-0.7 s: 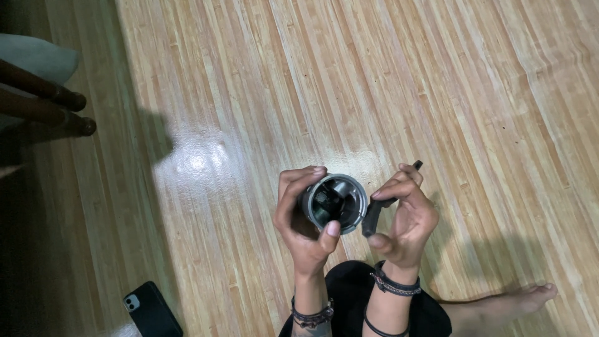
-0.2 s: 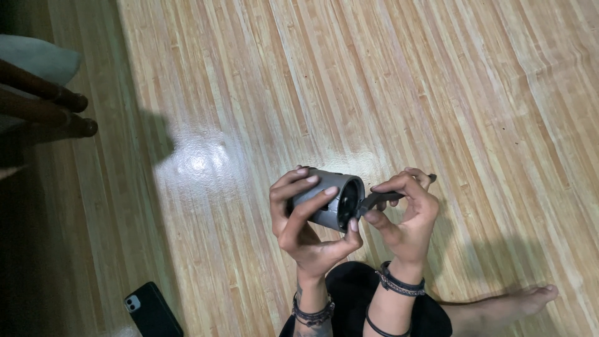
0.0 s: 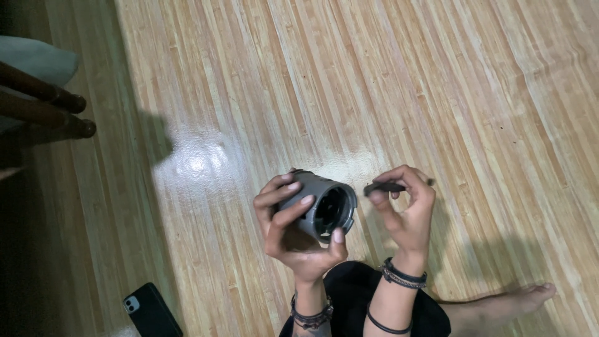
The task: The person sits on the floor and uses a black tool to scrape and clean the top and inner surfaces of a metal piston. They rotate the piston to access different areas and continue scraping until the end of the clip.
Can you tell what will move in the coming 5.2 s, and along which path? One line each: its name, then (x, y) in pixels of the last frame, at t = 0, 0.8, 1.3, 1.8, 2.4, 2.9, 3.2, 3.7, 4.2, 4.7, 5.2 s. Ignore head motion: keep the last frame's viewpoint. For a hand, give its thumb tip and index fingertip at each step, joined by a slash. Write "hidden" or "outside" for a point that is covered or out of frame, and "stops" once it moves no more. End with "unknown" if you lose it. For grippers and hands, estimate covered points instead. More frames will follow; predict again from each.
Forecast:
gray metal piston: (318, 205) (338, 204) (332, 203) (332, 206) (330, 208) (338, 211) (334, 200) (329, 199) (329, 196) (321, 190) (325, 189)
black angled cleaning tool: (393, 187) (409, 224) (400, 203) (387, 198) (392, 196) (388, 193) (384, 198) (382, 196) (395, 174) (426, 203) (423, 195)
left hand: (340, 226)/(310, 198) (363, 237)/(333, 190) (353, 227)/(328, 187) (367, 226)/(341, 200) (364, 233)/(333, 204) (348, 254)/(321, 182) (350, 234)/(325, 180) (348, 229)/(333, 174) (343, 213)/(327, 163) (321, 186)/(293, 154) (323, 182)/(295, 150)
right hand: (372, 194)/(375, 184) (371, 215)/(376, 218) (419, 232)/(397, 189) (381, 203)/(386, 187) (384, 209)/(387, 189) (390, 202)/(383, 184) (378, 217)/(376, 186) (371, 211)/(372, 184) (401, 171)/(399, 163) (403, 202)/(404, 170) (406, 188)/(405, 177)

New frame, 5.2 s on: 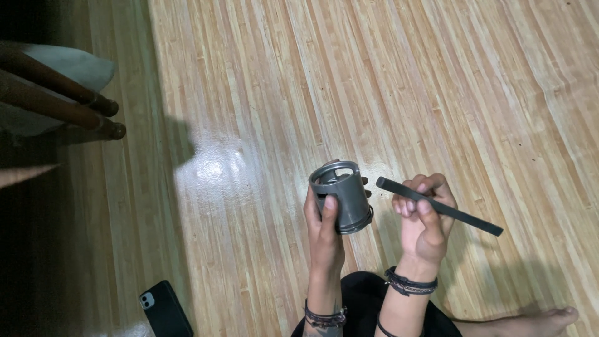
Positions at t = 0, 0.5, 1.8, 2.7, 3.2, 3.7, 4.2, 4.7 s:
gray metal piston: (342, 197) (341, 197) (352, 204) (354, 206) (352, 206) (352, 209) (355, 212) (359, 206)
black angled cleaning tool: (438, 207) (434, 191) (431, 195) (432, 195) (424, 197) (427, 196) (430, 195) (423, 202)
left hand: (341, 189)/(313, 158) (341, 190)/(323, 156) (342, 195)/(350, 164) (344, 196)/(353, 168) (342, 196)/(349, 168) (337, 200)/(355, 171) (341, 196)/(355, 170) (353, 202)/(357, 175)
right hand: (422, 199)/(420, 189) (421, 195)/(406, 191) (420, 201)/(403, 200) (423, 199)/(405, 200) (412, 206)/(393, 210) (418, 202)/(399, 200) (426, 200)/(406, 197) (406, 210)/(392, 204)

